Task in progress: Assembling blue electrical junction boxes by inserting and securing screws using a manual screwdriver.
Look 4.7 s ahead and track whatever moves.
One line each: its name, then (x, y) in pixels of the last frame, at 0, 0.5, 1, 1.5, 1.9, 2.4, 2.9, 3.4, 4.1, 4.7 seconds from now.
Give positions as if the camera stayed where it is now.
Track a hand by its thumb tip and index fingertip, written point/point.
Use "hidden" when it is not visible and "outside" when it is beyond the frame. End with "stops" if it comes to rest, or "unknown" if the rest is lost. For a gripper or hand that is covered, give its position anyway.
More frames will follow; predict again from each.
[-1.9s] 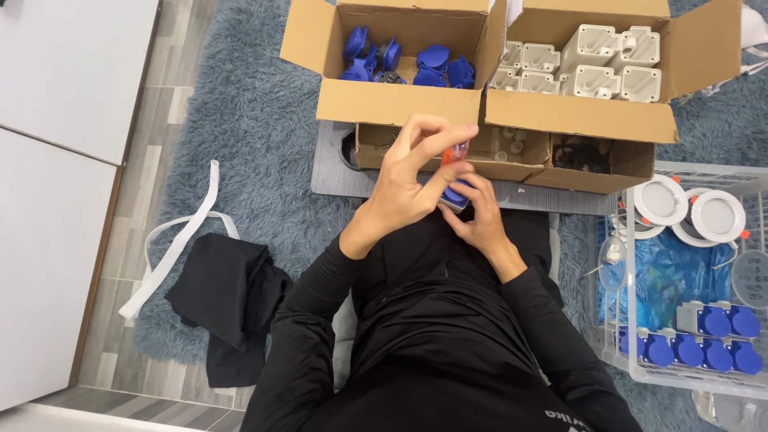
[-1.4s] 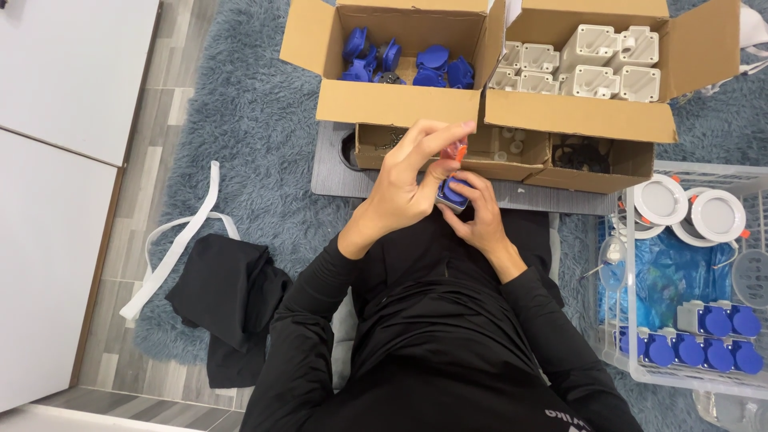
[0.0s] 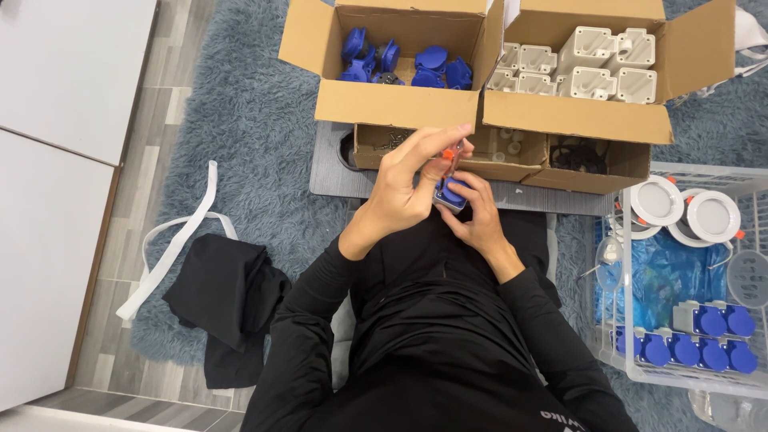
orange-handled screwdriver: (450, 160) (453, 159) (367, 127) (379, 134) (383, 136) (345, 131) (308, 142) (306, 136) (309, 136) (333, 138)
left hand: (453, 158)/(473, 127) (460, 166)/(475, 130) (377, 135)/(320, 77) (389, 139)/(365, 107) (395, 142)/(371, 108) (354, 132)/(306, 105) (306, 141)/(224, 119) (312, 133)/(226, 113) (306, 136)/(227, 119) (342, 136)/(268, 107)
right hand: (437, 204)/(449, 182) (436, 204)/(449, 182) (438, 203)/(450, 183) (439, 203)/(450, 182) (438, 204)/(449, 183) (439, 204)/(448, 183) (437, 186)/(448, 158) (412, 145)/(412, 131) (435, 156)/(437, 145) (437, 170)/(439, 165)

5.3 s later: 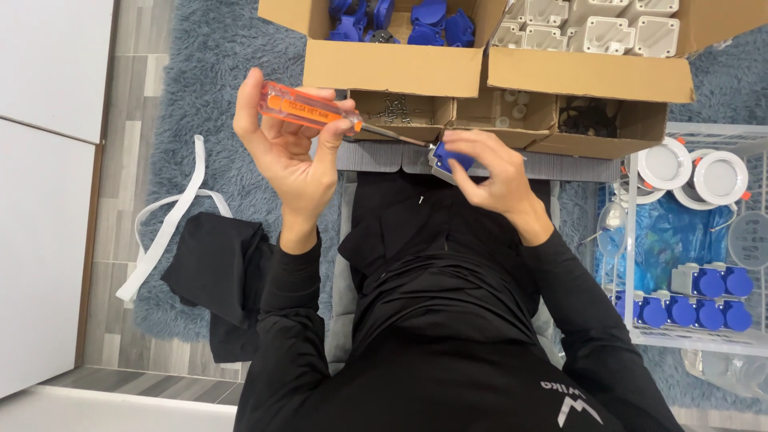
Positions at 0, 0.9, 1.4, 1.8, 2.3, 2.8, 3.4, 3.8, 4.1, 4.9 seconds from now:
orange-handled screwdriver: (329, 115) (355, 119) (376, 118) (401, 103) (417, 112) (419, 118) (423, 121) (424, 113) stops
small silver screw: (430, 146) (423, 163) (429, 164) (430, 162) (429, 168) hidden hidden hidden hidden hidden
left hand: (348, 118)/(259, 78) (380, 132)/(316, 75) (399, 132)/(343, 76) (423, 123)/(382, 57) (418, 107)/(420, 63) (423, 113)/(427, 69) (416, 110)/(431, 72) (429, 116)/(430, 67) (446, 125)/(436, 67) (428, 113)/(437, 63)
right hand: (453, 163)/(448, 146) (449, 179)/(445, 146) (439, 177)/(449, 141) stops

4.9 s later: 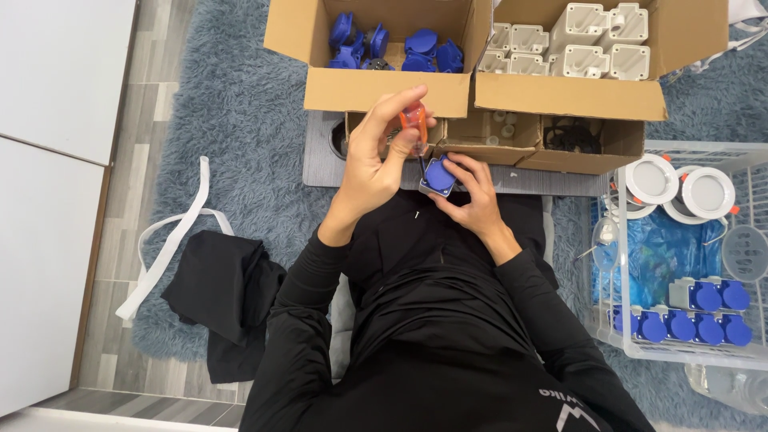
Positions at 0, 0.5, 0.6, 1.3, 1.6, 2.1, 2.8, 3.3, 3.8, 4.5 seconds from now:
left hand: (418, 129)/(425, 85) (425, 134)/(426, 90) (415, 128)/(429, 91) (405, 128)/(426, 92) (423, 135)/(430, 95) (436, 140)/(428, 95) (410, 127)/(428, 93) (402, 126)/(422, 91) (405, 126)/(423, 89) (414, 133)/(425, 92)

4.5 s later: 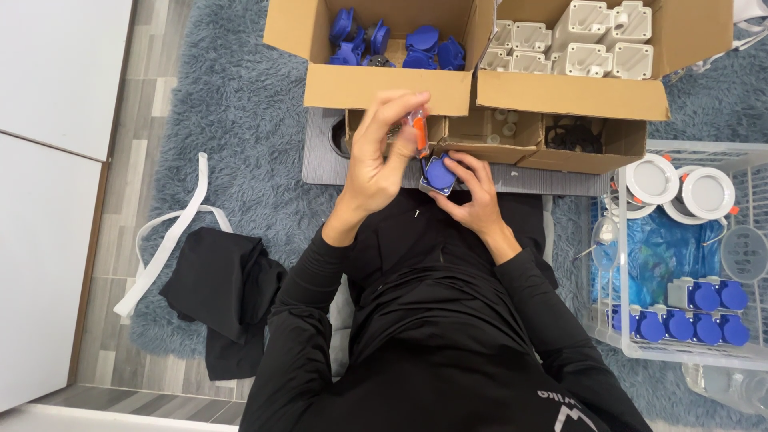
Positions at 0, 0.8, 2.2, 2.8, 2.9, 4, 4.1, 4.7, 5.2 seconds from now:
orange-handled screwdriver: (419, 134) (417, 136) (418, 126) (406, 131) (394, 133) (483, 282) (483, 284) (443, 266) (443, 266)
white junction box with blue cap: (438, 175) (438, 176) (439, 176) (439, 175) (439, 175) (471, 180) (478, 184) (459, 215) (461, 217)
left hand: (417, 130)/(428, 90) (405, 128)/(424, 94) (429, 132)/(428, 87) (425, 144)/(409, 89) (414, 146)/(394, 91) (485, 297)/(501, 273) (484, 295)/(494, 277) (435, 234)/(430, 239) (446, 221)/(448, 194)
right hand: (430, 189)/(445, 158) (429, 191)/(445, 158) (430, 190)/(445, 158) (431, 190)/(446, 158) (431, 189)/(446, 158) (466, 194)/(491, 154) (473, 197)/(499, 157) (458, 231)/(472, 186) (463, 240)/(476, 188)

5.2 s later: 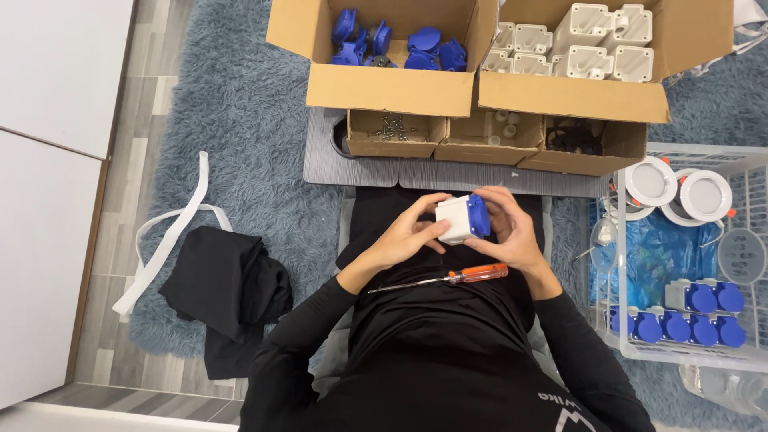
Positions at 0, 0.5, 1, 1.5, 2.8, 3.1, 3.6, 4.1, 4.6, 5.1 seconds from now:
white junction box with blue cap: (462, 220) (421, 206) (368, 177) (371, 188) (427, 207) (444, 216) (454, 217) (453, 221) (456, 221) (445, 224)
left hand: (447, 223)/(449, 196) (406, 208)/(411, 176) (347, 187)/(357, 160) (352, 194)/(366, 164) (432, 237)/(434, 215) (443, 249)/(438, 183) (444, 243)/(445, 193) (444, 236)/(445, 190) (445, 250)/(445, 189) (440, 233)/(445, 196)
right hand: (464, 243)/(477, 191) (460, 246)/(442, 213) (425, 215)/(423, 203) (414, 217)/(419, 222) (443, 216)/(436, 182) (448, 240)/(451, 194) (477, 224)/(468, 189) (459, 240)/(462, 202) (459, 237)/(464, 199) (446, 256)/(454, 202)

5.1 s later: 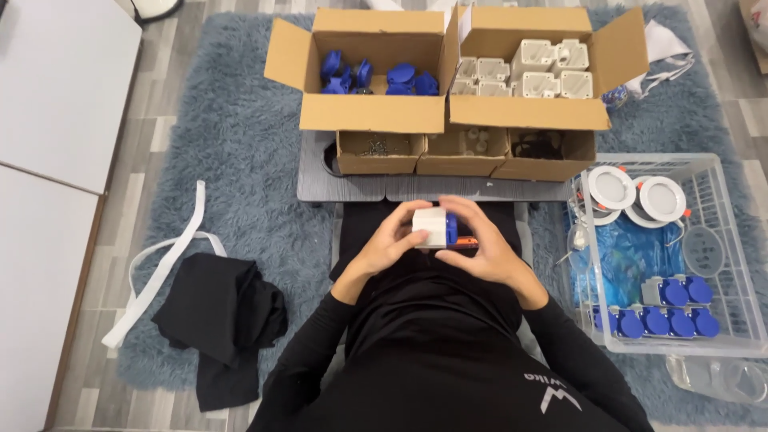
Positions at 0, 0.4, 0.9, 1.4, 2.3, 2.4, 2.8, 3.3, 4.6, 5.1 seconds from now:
white junction box with blue cap: (434, 228) (440, 231) (437, 232) (444, 228) (444, 230) (446, 230) (447, 226) (465, 231) (665, 282) (632, 294)
left hand: (430, 237)/(433, 205) (439, 257)/(437, 208) (431, 232)/(436, 209) (439, 254)/(436, 206) (437, 242)/(435, 202) (428, 224)/(434, 203) (438, 239)/(438, 208) (450, 257)/(451, 226) (467, 277)/(472, 266) (459, 288)/(463, 278)
right hand: (438, 256)/(441, 206) (445, 245)/(446, 208) (437, 256)/(443, 208) (447, 241)/(451, 204) (446, 249)/(453, 206) (442, 253)/(452, 206) (449, 249)/(456, 200) (467, 238)/(468, 204) (655, 282)/(676, 268) (622, 292)/(640, 283)

